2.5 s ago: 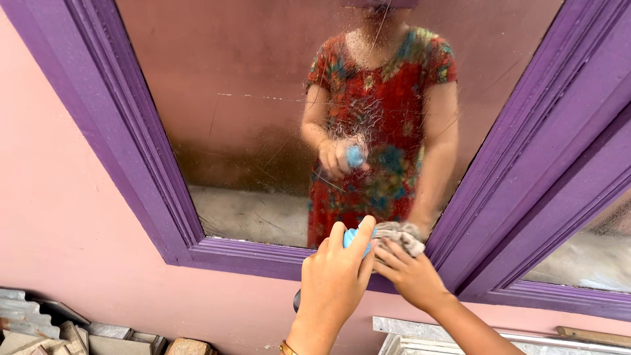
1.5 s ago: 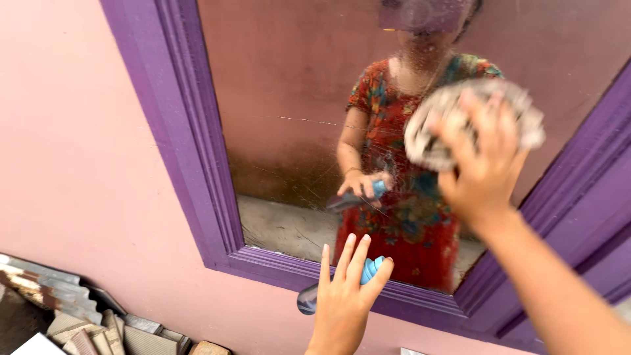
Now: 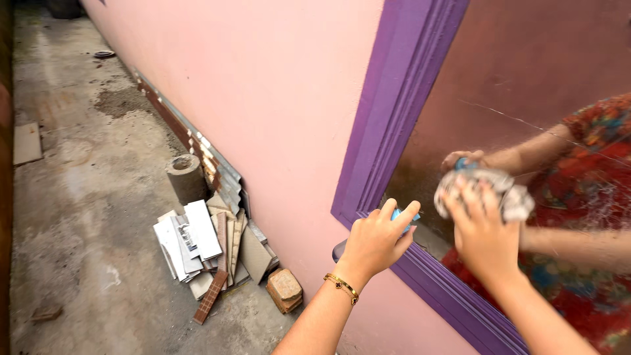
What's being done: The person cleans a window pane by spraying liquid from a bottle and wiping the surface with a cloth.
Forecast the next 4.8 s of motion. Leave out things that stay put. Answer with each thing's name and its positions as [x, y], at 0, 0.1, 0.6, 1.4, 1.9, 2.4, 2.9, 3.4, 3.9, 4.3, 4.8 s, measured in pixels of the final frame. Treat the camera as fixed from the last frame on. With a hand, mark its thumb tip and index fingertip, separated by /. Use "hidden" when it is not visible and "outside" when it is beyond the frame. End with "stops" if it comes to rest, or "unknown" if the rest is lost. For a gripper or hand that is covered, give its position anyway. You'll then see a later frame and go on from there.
clear spray bottle with blue nozzle: [375, 237] [362, 237] [347, 253] [372, 246] [404, 248] [407, 247] [411, 253] [398, 247] [389, 236] [377, 219] [333, 241]
crumpled beige cloth: [483, 197] [467, 247] [466, 150] [438, 204] [519, 158] [474, 249] [462, 215] outside outside [593, 132] [422, 234]
left hand: [411, 228]/[415, 204] [393, 233]/[399, 205] [371, 251]/[377, 217] [394, 243]/[397, 213] [426, 248]/[428, 217] [424, 244]/[424, 216] [424, 251]/[424, 223] [419, 238]/[411, 217] [410, 220]/[403, 211] [395, 196]/[387, 186] [351, 220]/[341, 207]
right hand: [462, 218]/[448, 195] [454, 273]/[431, 244] [449, 175]/[433, 153] [421, 223]/[407, 203] [487, 181]/[474, 154] [463, 269]/[440, 244] [449, 240]/[431, 211] [586, 201]/[578, 172] [614, 166]/[609, 134] [546, 148]/[551, 116] [415, 255]/[400, 230]

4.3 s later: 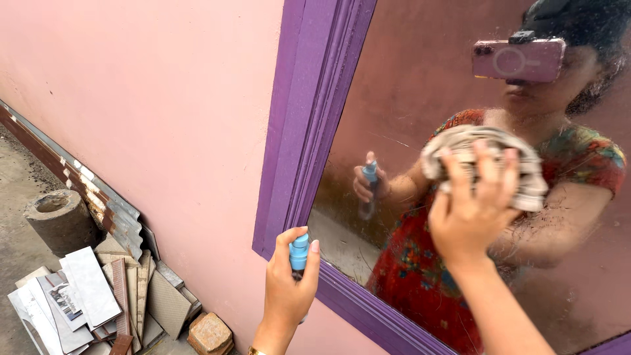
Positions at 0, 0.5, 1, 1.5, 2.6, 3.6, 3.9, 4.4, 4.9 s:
clear spray bottle with blue nozzle: [299, 276] [250, 310] [272, 295] [307, 280] [630, 134] [541, 32] [531, 25] [603, 3] outside
crumpled beige cloth: [483, 168] [349, 269] [341, 204] [478, 176] outside outside outside outside outside
left hand: [316, 245]/[307, 233] [270, 279]/[257, 263] [298, 264]/[285, 247] [348, 252]/[338, 226] outside [615, 22]/outside outside outside outside
right hand: [448, 181]/[449, 152] [345, 292]/[327, 268] [332, 228]/[314, 207] [458, 201]/[442, 173] [623, 88]/outside outside outside outside outside

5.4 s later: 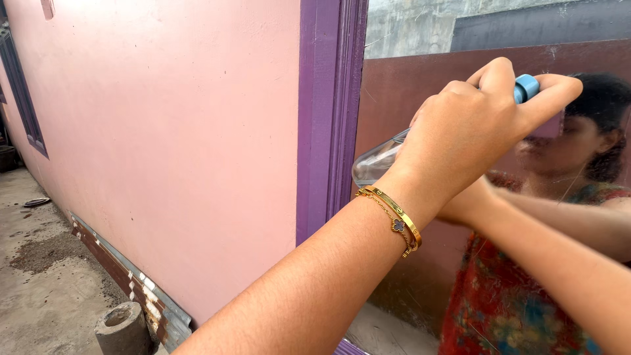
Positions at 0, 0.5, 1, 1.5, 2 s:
clear spray bottle with blue nozzle: [444, 131] [365, 134] [340, 143] [367, 161] [448, 190]
crumpled beige cloth: [523, 68] [458, 67] [402, 67] [519, 87] [492, 255]
left hand: [494, 81]/[531, 84] [406, 102]/[430, 79] [377, 120]/[397, 82] [410, 143]/[437, 101] [504, 167]/[553, 131]
right hand: [408, 154]/[409, 133] [367, 133]/[372, 115] [373, 100]/[372, 70] [486, 123]/[479, 93] [487, 291]/[462, 265]

